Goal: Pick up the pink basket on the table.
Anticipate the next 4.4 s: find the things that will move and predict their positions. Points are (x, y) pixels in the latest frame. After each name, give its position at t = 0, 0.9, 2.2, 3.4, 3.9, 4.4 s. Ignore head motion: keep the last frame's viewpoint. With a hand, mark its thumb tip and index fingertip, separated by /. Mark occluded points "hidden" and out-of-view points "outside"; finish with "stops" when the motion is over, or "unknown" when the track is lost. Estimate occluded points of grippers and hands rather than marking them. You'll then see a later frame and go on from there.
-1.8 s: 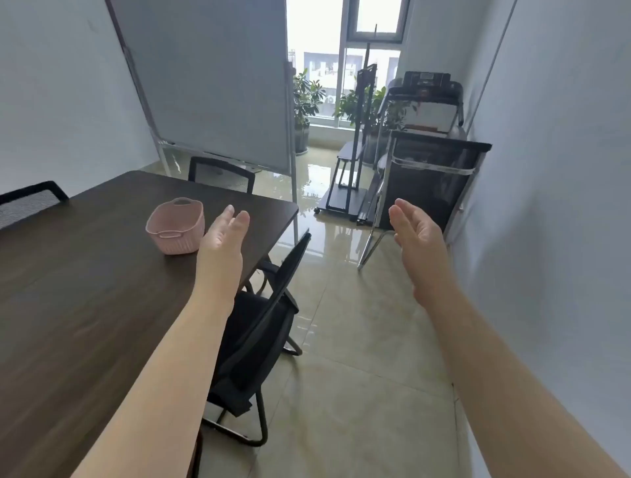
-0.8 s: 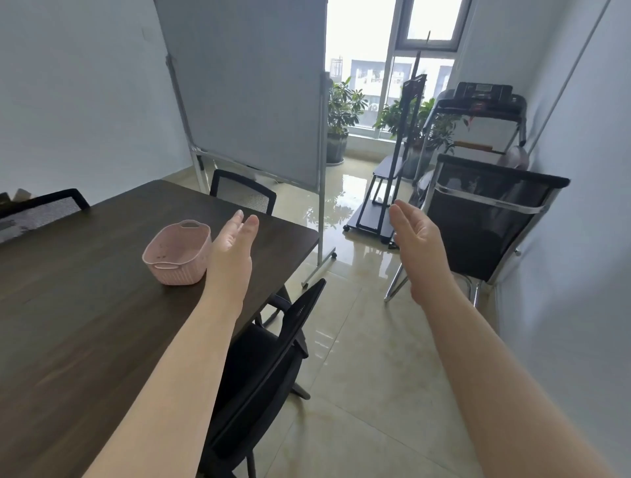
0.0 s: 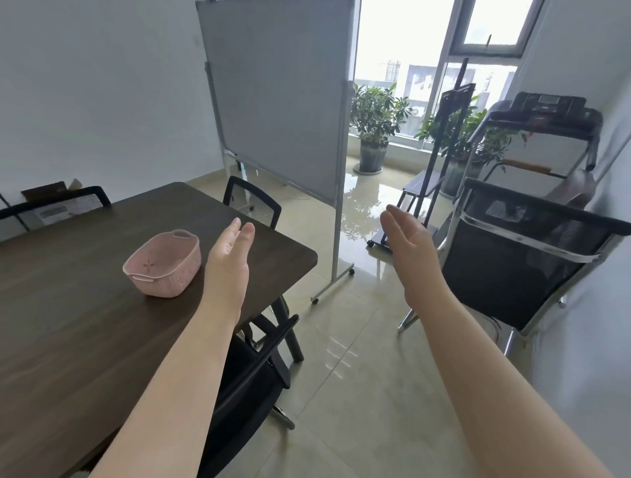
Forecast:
left hand: (247, 222)/(237, 213) (245, 179)/(233, 177) (206, 181)/(180, 187) (126, 212)/(108, 224) (134, 252)/(121, 275) (140, 263)/(140, 276)
right hand: (383, 212)/(388, 204) (338, 159)/(340, 157) (268, 147)/(260, 146) (181, 177)/(180, 179) (180, 211)/(184, 213) (181, 233)/(178, 239)

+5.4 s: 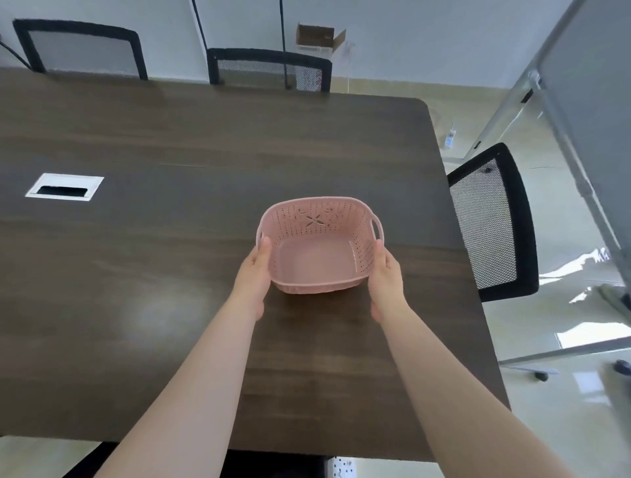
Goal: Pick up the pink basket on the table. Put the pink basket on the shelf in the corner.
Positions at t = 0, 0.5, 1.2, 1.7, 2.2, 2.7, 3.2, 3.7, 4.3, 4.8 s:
pink plastic basket: (319, 244) (328, 257) (327, 255) (327, 255) (294, 240) (100, 278) outside outside hidden hidden
left hand: (267, 237)/(272, 238) (274, 244)/(285, 252) (277, 251)/(288, 249) (275, 249)/(287, 248) (224, 234)/(244, 238) outside/(20, 301) outside unknown
right hand: (380, 241)/(359, 244) (389, 260)/(374, 258) (382, 255)/(371, 257) (381, 255)/(371, 257) (353, 238)/(336, 242) (158, 250)/(152, 257) outside unknown

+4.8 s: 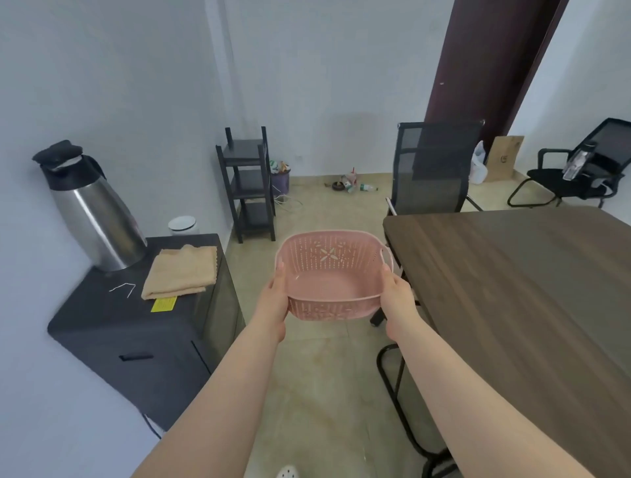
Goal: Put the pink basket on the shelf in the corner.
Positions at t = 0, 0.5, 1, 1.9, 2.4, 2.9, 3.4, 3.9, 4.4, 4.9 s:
pink plastic basket: (333, 275) (311, 213) (317, 184) (326, 139) (315, 120) (313, 116) (314, 107) (299, 104) (268, 100) (244, 116)
left hand: (283, 260)/(295, 271) (274, 196)/(285, 212) (287, 169)/(296, 185) (305, 128)/(310, 141) (298, 108)/(301, 121) (297, 108)/(299, 117) (300, 99)/(303, 109) (286, 98)/(288, 107) (255, 95)/(257, 104) (240, 116)/(237, 122)
right hand: (383, 264)/(374, 283) (347, 205)/(339, 215) (347, 176)/(340, 187) (348, 132)/(344, 143) (334, 113)/(331, 123) (329, 111)/(326, 119) (329, 100)/(326, 107) (312, 98)/(309, 105) (279, 93)/(276, 100) (249, 106)/(247, 114)

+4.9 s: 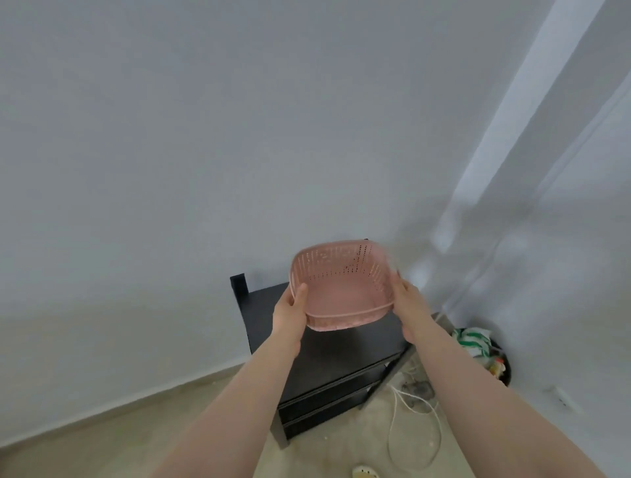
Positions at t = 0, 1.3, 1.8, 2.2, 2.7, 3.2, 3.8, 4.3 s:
pink plastic basket: (342, 285) (332, 314) (329, 312) (324, 291) (329, 278) (332, 281) (330, 293) (328, 295)
left hand: (303, 285)/(303, 283) (305, 335)/(287, 356) (311, 332)/(302, 339) (300, 311)/(292, 314) (302, 288)/(299, 293) (308, 286)/(299, 294) (303, 302)/(303, 308) (299, 306)/(298, 312)
right hand: (394, 271)/(385, 277) (368, 280)/(363, 284) (355, 282)/(351, 290) (358, 271)/(350, 275) (365, 265)/(356, 269) (365, 269)/(357, 271) (364, 283)/(358, 283) (363, 284)/(358, 284)

